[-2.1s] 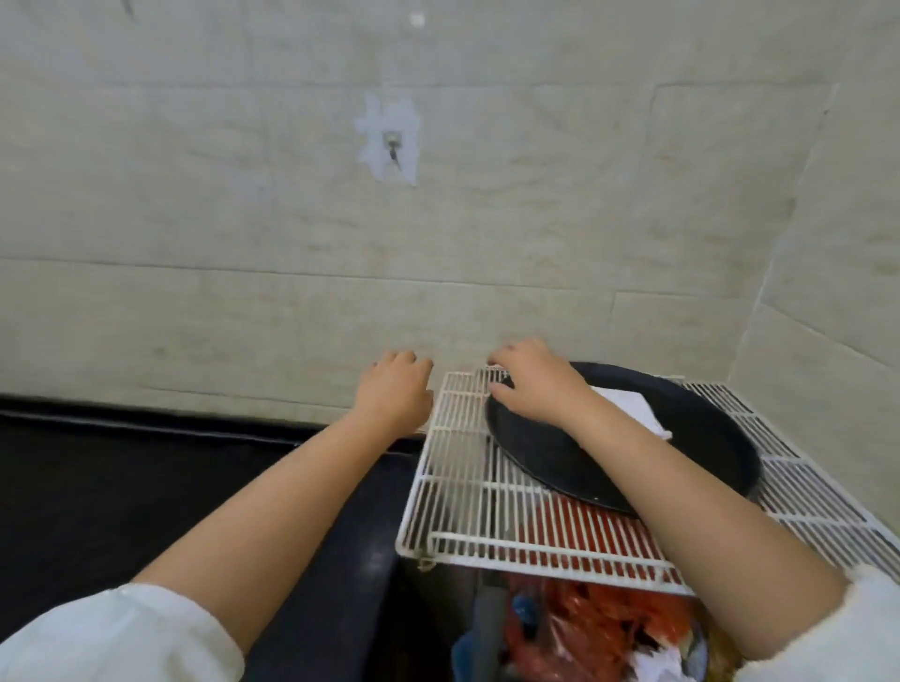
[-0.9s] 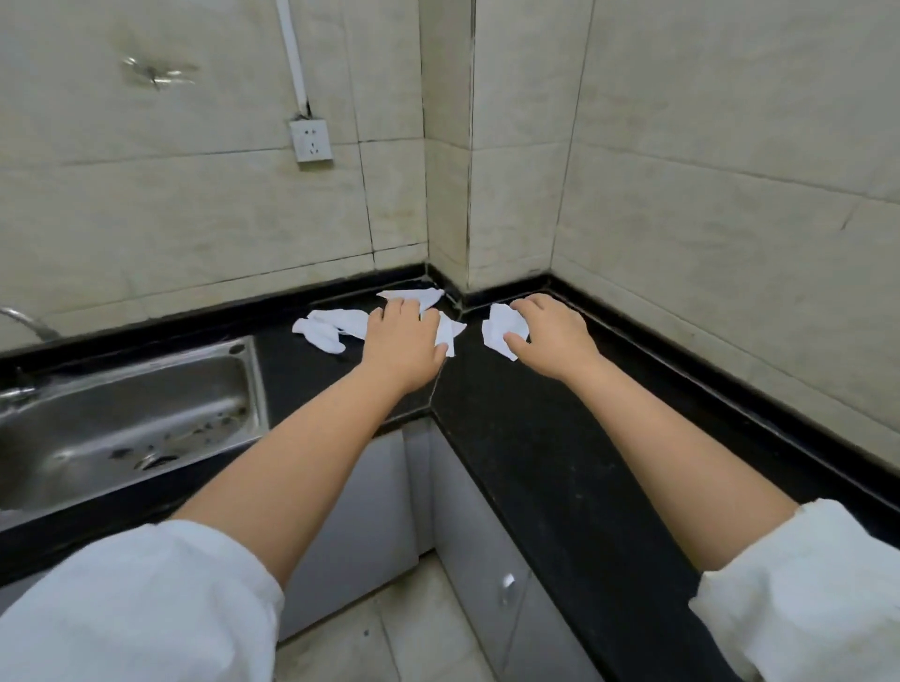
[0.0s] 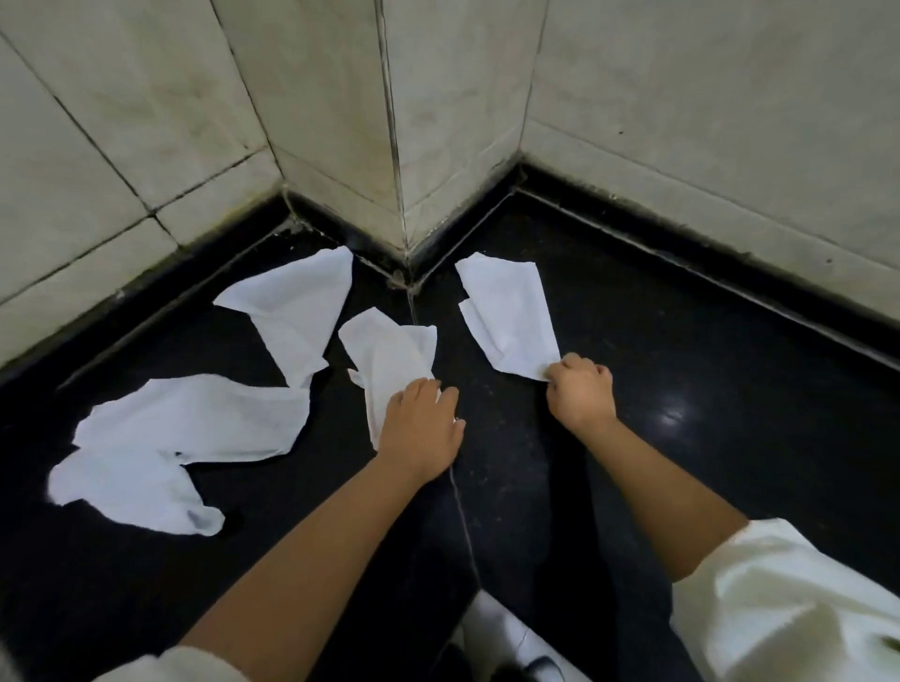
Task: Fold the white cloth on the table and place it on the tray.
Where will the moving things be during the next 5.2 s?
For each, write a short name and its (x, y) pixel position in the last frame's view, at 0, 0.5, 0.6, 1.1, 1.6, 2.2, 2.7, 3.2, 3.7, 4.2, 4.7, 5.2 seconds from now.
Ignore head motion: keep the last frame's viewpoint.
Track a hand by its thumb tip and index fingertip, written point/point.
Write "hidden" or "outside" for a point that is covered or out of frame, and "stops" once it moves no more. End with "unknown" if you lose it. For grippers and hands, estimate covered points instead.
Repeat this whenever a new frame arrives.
white cloth: (509, 316) (567, 413) (612, 444) (782, 606) (885, 598) (779, 657) (774, 647) (749, 609) (750, 612) (871, 505) (774, 581) (776, 575)
left hand: (462, 409)/(454, 376) (543, 391)/(546, 394) (605, 446)/(597, 450) outside/(761, 650) (848, 515)/(823, 501) (677, 646)/(668, 634) (700, 551)/(711, 574) (685, 496)/(668, 498) (696, 504)/(693, 491) (777, 467)/(756, 463) (718, 539)/(704, 499) (712, 532)/(707, 474)
right hand: (560, 380)/(551, 372) (660, 439)/(642, 447) (729, 461)/(705, 465) outside outside outside outside outside/(891, 635) outside/(891, 632) outside outside outside/(896, 675)

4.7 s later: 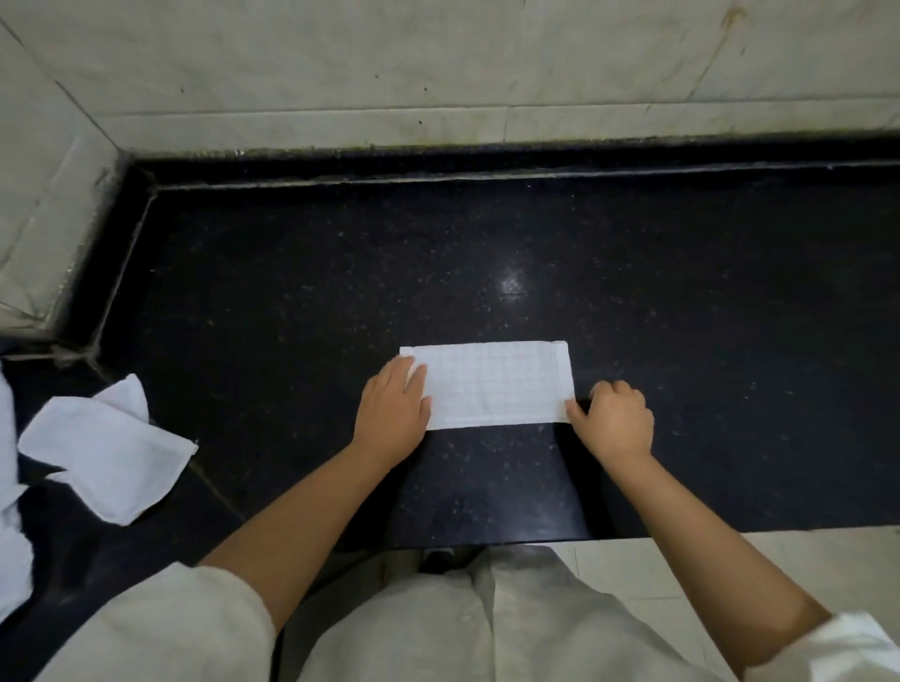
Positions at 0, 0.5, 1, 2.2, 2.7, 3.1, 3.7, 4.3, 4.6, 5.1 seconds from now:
white cloth: (491, 384) (487, 379) (447, 376) (428, 371) (819, 488) outside outside outside outside outside
left hand: (426, 387)/(417, 363) (432, 383)/(414, 342) (322, 441)/(303, 426) (417, 472)/(413, 442) (765, 444)/(784, 424) outside outside outside outside outside
right hand: (576, 399)/(598, 400) (559, 381)/(557, 393) (417, 405)/(415, 418) (474, 406)/(473, 420) outside/(870, 484) outside outside outside outside outside

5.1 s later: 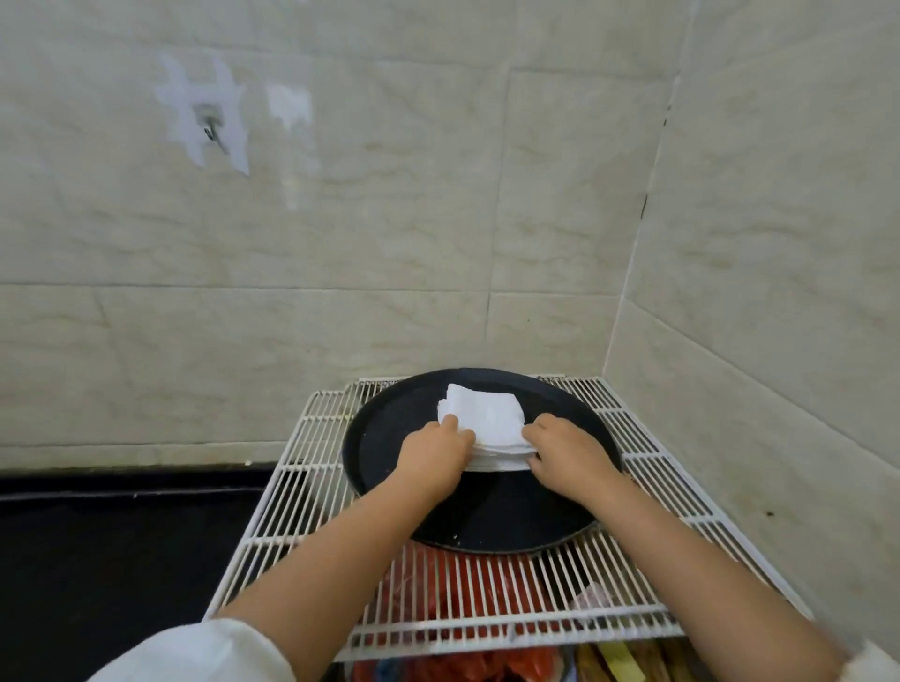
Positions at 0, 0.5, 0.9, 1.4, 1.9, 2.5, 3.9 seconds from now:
left hand: (460, 447)/(456, 439) (447, 446)/(455, 434) (432, 415)/(424, 394) outside unknown
right hand: (531, 448)/(528, 442) (483, 438)/(495, 418) (492, 407)/(501, 380) outside unknown

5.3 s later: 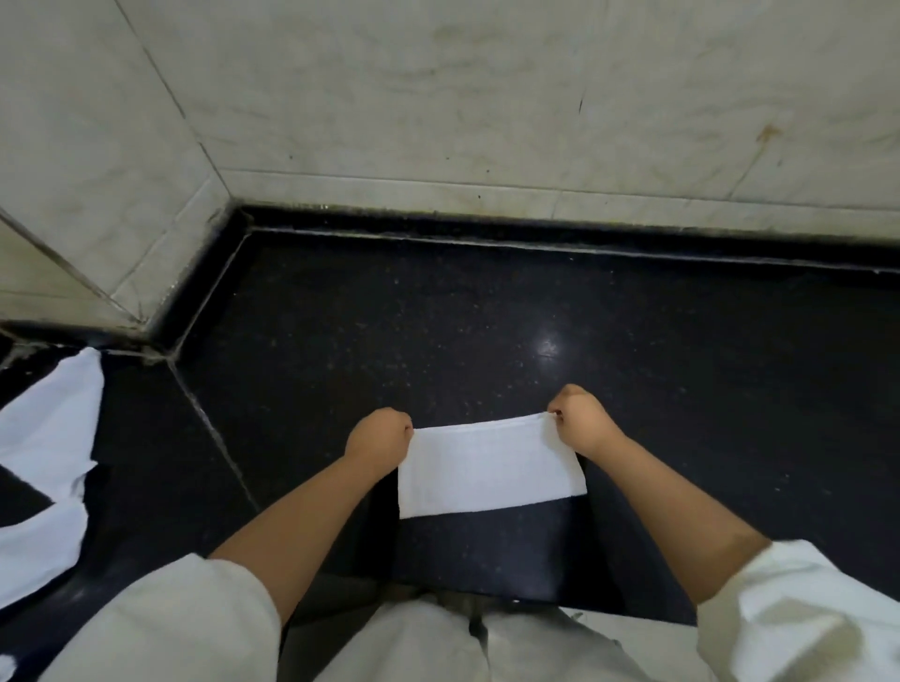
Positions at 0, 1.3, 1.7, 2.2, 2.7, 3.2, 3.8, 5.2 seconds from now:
white cloth: (489, 465) (481, 486) (485, 348) (492, 467) (495, 467) (454, 450) (448, 458) outside
left hand: (405, 420)/(405, 433) (403, 475)/(408, 445) (384, 368)/(386, 365) (412, 511)/(404, 506) (433, 467)/(416, 421) (337, 487)/(330, 440) (426, 533)/(426, 511) outside
right hand: (570, 412)/(551, 411) (557, 460)/(541, 436) (587, 373)/(583, 372) (584, 485)/(593, 479) (573, 487)/(574, 497) (422, 468)/(420, 479) (509, 571)/(481, 527) outside

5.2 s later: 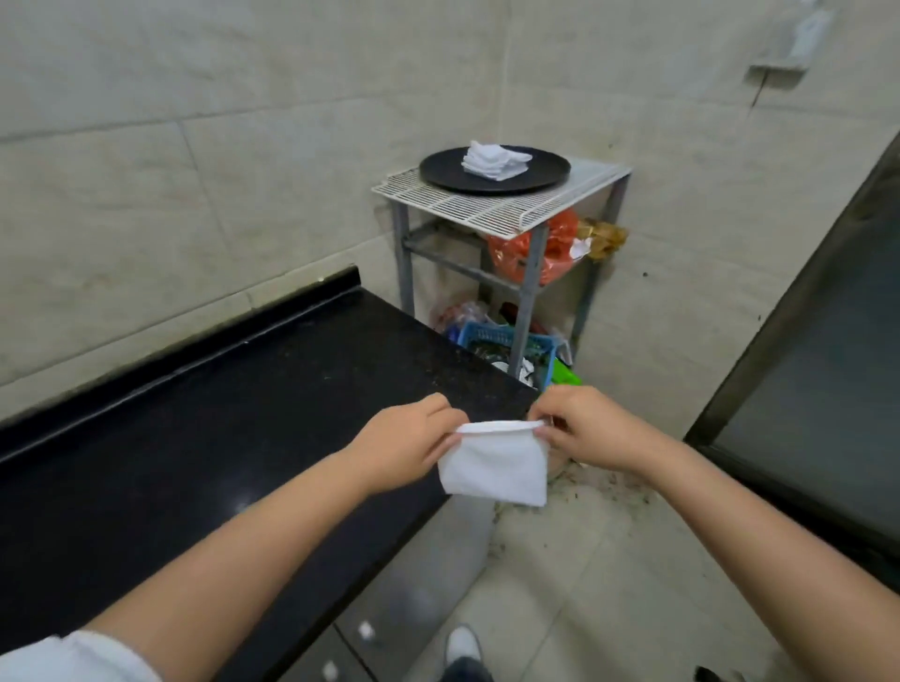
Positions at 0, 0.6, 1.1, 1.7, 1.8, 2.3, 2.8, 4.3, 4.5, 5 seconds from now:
white cloth: (495, 461) (541, 161) (516, 119) (512, 148) (510, 150) (501, 154) (499, 157) hidden hidden hidden
left hand: (466, 434)/(462, 425) (518, 144)/(520, 142) (508, 122)/(504, 120) (498, 141)/(492, 156) (494, 141)/(484, 150) (486, 145)/(482, 146) (479, 142)/(466, 147) unknown
right hand: (533, 424)/(525, 419) (569, 137)/(566, 133) (534, 124)/(527, 127) (528, 155)/(520, 156) (526, 149)/(521, 155) (504, 141)/(499, 147) (513, 135)/(498, 132) unknown

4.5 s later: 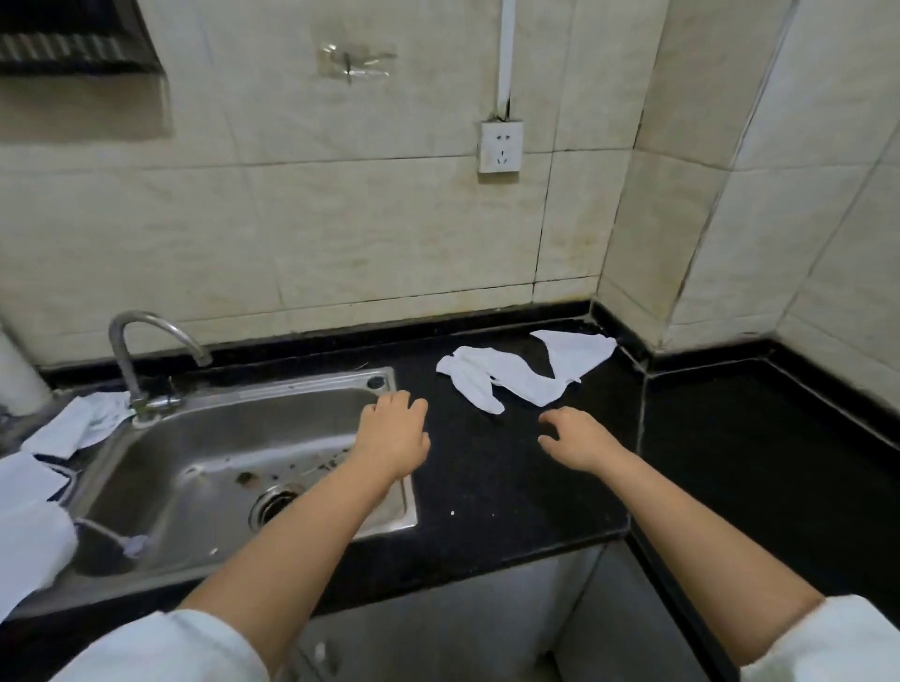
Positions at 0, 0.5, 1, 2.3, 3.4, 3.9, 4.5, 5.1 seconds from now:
white cloth: (495, 375) (487, 359) (481, 350) outside outside outside (891, 667) (895, 671)
left hand: (426, 429)/(418, 402) (455, 384)/(457, 373) (506, 387)/(506, 383) (768, 608)/(748, 619) (818, 580)/(818, 582) outside/(899, 512) (789, 597)/(777, 603) (827, 612)/(841, 578)
right hand: (540, 435)/(540, 416) (523, 393)/(531, 393) (529, 391)/(527, 399) outside outside outside outside outside

